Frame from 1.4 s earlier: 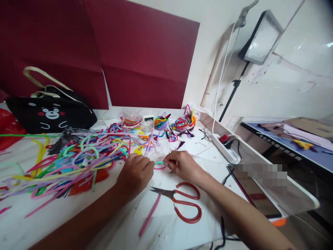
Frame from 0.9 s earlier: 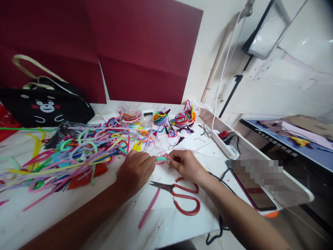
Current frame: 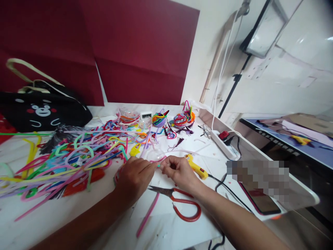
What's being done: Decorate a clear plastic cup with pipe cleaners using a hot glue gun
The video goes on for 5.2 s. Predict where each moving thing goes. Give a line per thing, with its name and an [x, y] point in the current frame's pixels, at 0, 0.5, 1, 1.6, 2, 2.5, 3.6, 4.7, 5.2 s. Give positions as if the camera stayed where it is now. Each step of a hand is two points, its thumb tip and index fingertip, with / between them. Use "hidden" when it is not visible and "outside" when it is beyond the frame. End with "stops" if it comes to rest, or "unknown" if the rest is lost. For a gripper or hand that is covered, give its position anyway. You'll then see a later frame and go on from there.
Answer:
green pipe cleaner: [159, 165] [159, 167] [157, 168] [158, 168] [156, 164] [157, 167] [158, 163] [162, 167] [166, 167]
left hand: [154, 168]/[159, 166] [154, 169]/[158, 170] [154, 169]/[155, 173] [154, 168]/[154, 174] [153, 166]/[155, 165] [155, 168]/[156, 169] [153, 165]/[154, 166] [157, 168]/[161, 168] [157, 171]/[164, 172]
right hand: [162, 168]/[163, 172] [163, 170]/[162, 174] [158, 170]/[161, 176] [157, 167]/[159, 175] [161, 165]/[160, 169] [163, 167]/[159, 169] [160, 166]/[159, 166] [162, 164]/[163, 167] [164, 169]/[164, 173]

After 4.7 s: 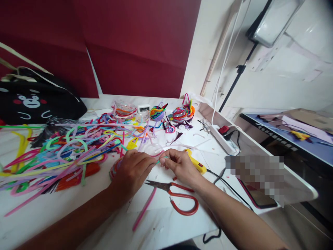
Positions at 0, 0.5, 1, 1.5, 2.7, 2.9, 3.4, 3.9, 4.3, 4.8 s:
green pipe cleaner: [159, 162] [162, 162] [159, 155] [162, 158] [163, 157] [163, 158] [164, 157] [162, 158] [160, 160] [160, 161]
left hand: [153, 163]/[157, 163] [153, 166]/[160, 168] [153, 160]/[156, 162] [155, 163]/[156, 165] [150, 162]/[156, 163] [150, 162]/[156, 163] [151, 161]/[154, 162] [150, 162]/[151, 164] [149, 162]/[148, 168] [149, 163]/[150, 166]
right hand: [159, 159]/[159, 162] [160, 164]/[160, 168] [160, 163]/[160, 156] [156, 163]/[160, 164] [156, 162]/[160, 168] [156, 163]/[161, 169] [155, 164]/[161, 170] [152, 165]/[160, 170] [152, 165]/[158, 171] [156, 167]/[159, 170]

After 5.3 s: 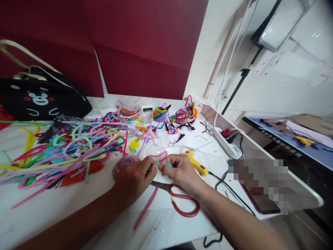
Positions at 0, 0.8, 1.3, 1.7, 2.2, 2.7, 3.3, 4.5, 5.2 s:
green pipe cleaner: [164, 164] [168, 159] [172, 159] [173, 160] [166, 157] [159, 150] [158, 155] stops
left hand: [154, 164]/[154, 169] [156, 164]/[159, 162] [153, 168]/[160, 166] [155, 172]/[162, 170] [154, 166]/[160, 165] [149, 157]/[153, 158] [148, 158]/[152, 161] [148, 163]/[152, 164] [148, 162]/[152, 164]
right hand: [159, 169]/[160, 170] [162, 161]/[164, 163] [162, 162]/[164, 164] [161, 165]/[164, 165] [160, 164]/[164, 159] [172, 152]/[171, 150] [171, 155]/[165, 149] [170, 152]/[168, 153] [168, 154]/[165, 156]

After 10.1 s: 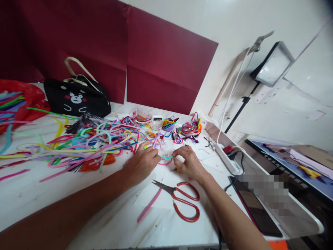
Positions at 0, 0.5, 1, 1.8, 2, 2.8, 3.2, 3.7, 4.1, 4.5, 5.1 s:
left hand: [157, 159]/[156, 164] [157, 158]/[156, 163] [157, 158]/[158, 163] [160, 155]/[159, 159] [159, 156]/[160, 160] stops

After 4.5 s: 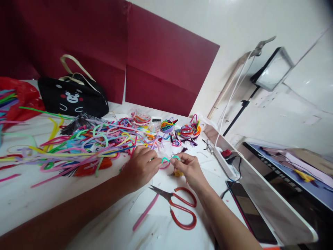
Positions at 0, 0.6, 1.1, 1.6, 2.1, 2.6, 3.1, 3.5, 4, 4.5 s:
green pipe cleaner: [168, 160] [168, 160] [168, 160] [169, 158] [170, 158] [169, 157] [171, 155] [170, 155] [170, 152] [167, 149]
red-handled scissors: [173, 199] [173, 199] [173, 199] [173, 199] [173, 199] [173, 199] [173, 199] [174, 198] [173, 200] [183, 197]
left hand: [160, 162]/[161, 164] [159, 162]/[161, 165] [159, 163]/[161, 165] [161, 162]/[162, 164] [158, 160]/[163, 161] [157, 158]/[161, 158] [158, 159]/[163, 159] [157, 160]/[162, 159] [156, 159]/[161, 158] [155, 157]/[159, 155]
right hand: [171, 160]/[172, 163] [171, 159]/[173, 163] [171, 160]/[173, 163] [173, 158]/[174, 158] [175, 156]/[176, 163] [176, 155]/[175, 160] [183, 154]/[182, 153] [186, 211]/[180, 200] [185, 214]/[178, 202] [196, 216]/[189, 194]

